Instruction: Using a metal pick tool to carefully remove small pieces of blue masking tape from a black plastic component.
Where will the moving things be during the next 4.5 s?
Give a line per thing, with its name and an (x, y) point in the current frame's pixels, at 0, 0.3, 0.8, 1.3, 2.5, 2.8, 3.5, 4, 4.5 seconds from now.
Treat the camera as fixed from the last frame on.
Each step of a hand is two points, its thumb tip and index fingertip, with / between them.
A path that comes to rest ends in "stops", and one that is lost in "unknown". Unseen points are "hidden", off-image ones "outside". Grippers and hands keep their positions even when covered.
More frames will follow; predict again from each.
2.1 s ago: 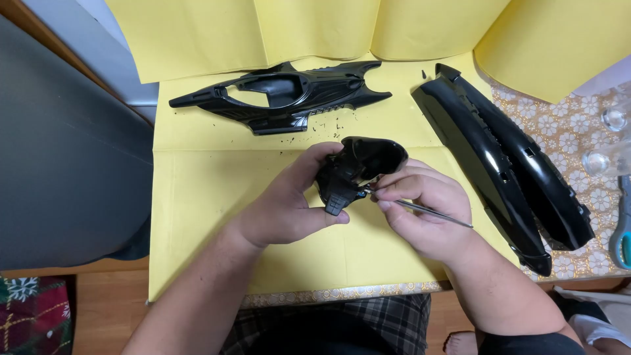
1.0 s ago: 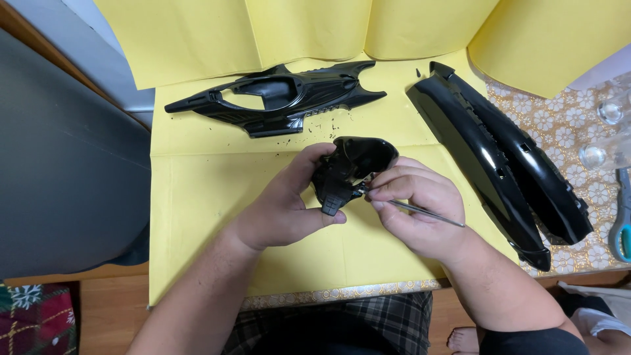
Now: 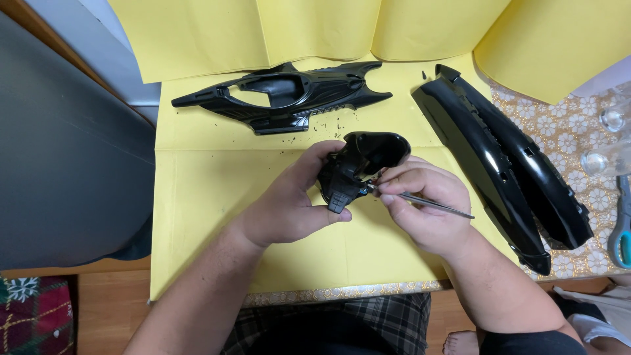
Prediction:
black plastic cockpit piece with blue tape: (357, 168) (357, 167) (355, 164) (353, 161) (354, 157) (356, 157) (353, 141) stops
metal tweezers (pick tool): (421, 201) (421, 201) (420, 202) (418, 196) (417, 194) (418, 193) (420, 193) stops
right hand: (380, 193)/(383, 193) (380, 194)/(383, 194) (376, 193)/(381, 194) (376, 189)/(382, 187) (377, 186)/(382, 185) (379, 185)/(383, 183) (381, 185)/(384, 183) (377, 185)/(382, 184) (380, 181)/(383, 178)

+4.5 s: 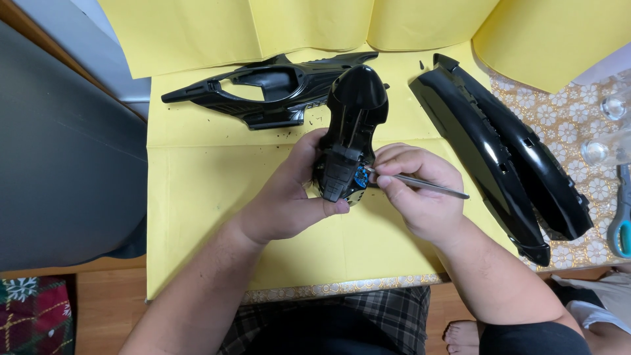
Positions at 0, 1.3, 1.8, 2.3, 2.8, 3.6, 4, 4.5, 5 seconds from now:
black plastic cockpit piece with blue tape: (349, 138) (357, 145) (353, 143) (356, 149) (355, 173) (351, 166) (345, 142) (355, 153) (359, 158)
metal tweezers (pick tool): (417, 182) (422, 195) (424, 192) (425, 195) (435, 204) (430, 204) (423, 195) (421, 202) (420, 204)
left hand: (347, 208)/(340, 136) (346, 211)/(343, 137) (345, 210)/(340, 137) (345, 214)/(342, 141) (345, 220)/(342, 143) (341, 208)/(334, 136) (343, 199)/(327, 125) (346, 204)/(335, 131) (348, 207)/(339, 134)
right hand: (376, 175)/(379, 173) (378, 185)/(381, 188) (381, 184)/(384, 184) (380, 189)/(384, 191) (387, 198)/(391, 200) (408, 211)/(389, 192) (395, 205)/(391, 183) (391, 200)/(387, 190) (389, 197)/(386, 192)

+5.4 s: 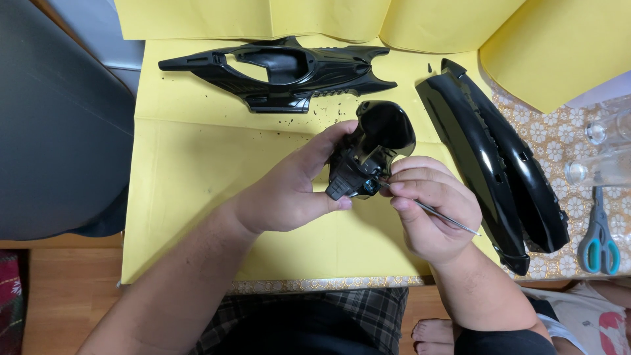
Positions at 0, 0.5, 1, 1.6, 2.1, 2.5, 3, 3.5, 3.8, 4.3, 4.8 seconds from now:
metal tweezers (pick tool): (427, 207) (430, 205) (441, 208) (439, 207) (438, 209) (441, 202) (441, 203) (433, 210) (432, 214) (434, 211) (436, 207)

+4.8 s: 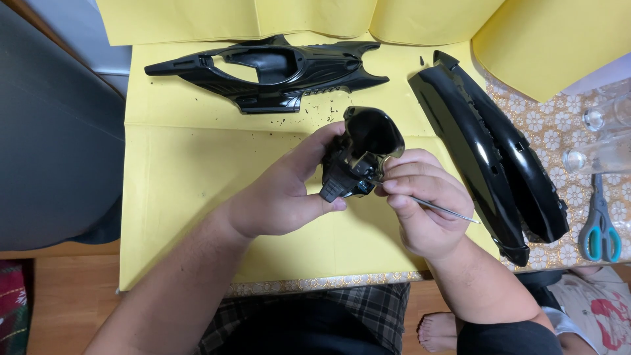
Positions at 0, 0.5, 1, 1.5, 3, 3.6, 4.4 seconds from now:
black plastic cockpit piece with blue tape: (359, 155) (359, 155) (359, 157) (359, 156) (342, 120) (347, 123) (349, 125)
metal tweezers (pick tool): (428, 203) (428, 203) (430, 203) (433, 198) (415, 191) (423, 187) (423, 188)
left hand: (342, 203)/(341, 126) (341, 204)/(344, 126) (344, 205)/(348, 129) (341, 204)/(344, 126) (345, 190)/(344, 127) stops
right hand: (391, 197)/(385, 189) (390, 196)/(387, 189) (393, 195)/(387, 189) (397, 194)/(389, 187) (382, 186)/(379, 178) (391, 181)/(386, 176) (394, 186)/(386, 177)

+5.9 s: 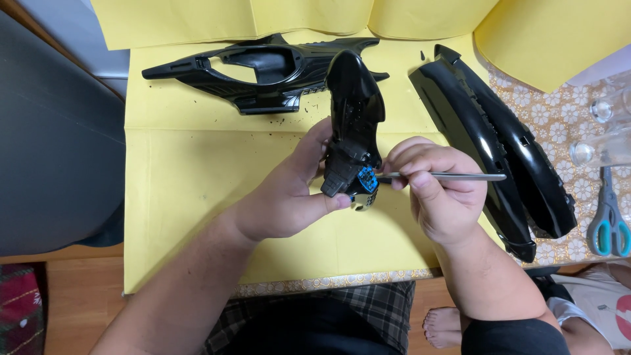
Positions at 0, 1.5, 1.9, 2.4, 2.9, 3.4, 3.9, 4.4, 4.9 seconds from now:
black plastic cockpit piece with blue tape: (353, 128) (348, 136) (345, 131) (346, 129) (345, 128) (344, 125) (344, 126) (343, 123) (342, 120)
metal tweezers (pick tool): (441, 177) (423, 170) (426, 167) (425, 169) (422, 167) stops
left hand: (351, 198)/(349, 122) (346, 191)/(329, 117) (345, 188)/(327, 113) stops
right hand: (415, 176)/(405, 174) (400, 173)/(389, 163) (406, 170)/(397, 160) (396, 173)/(392, 160) (392, 170)/(392, 158) stops

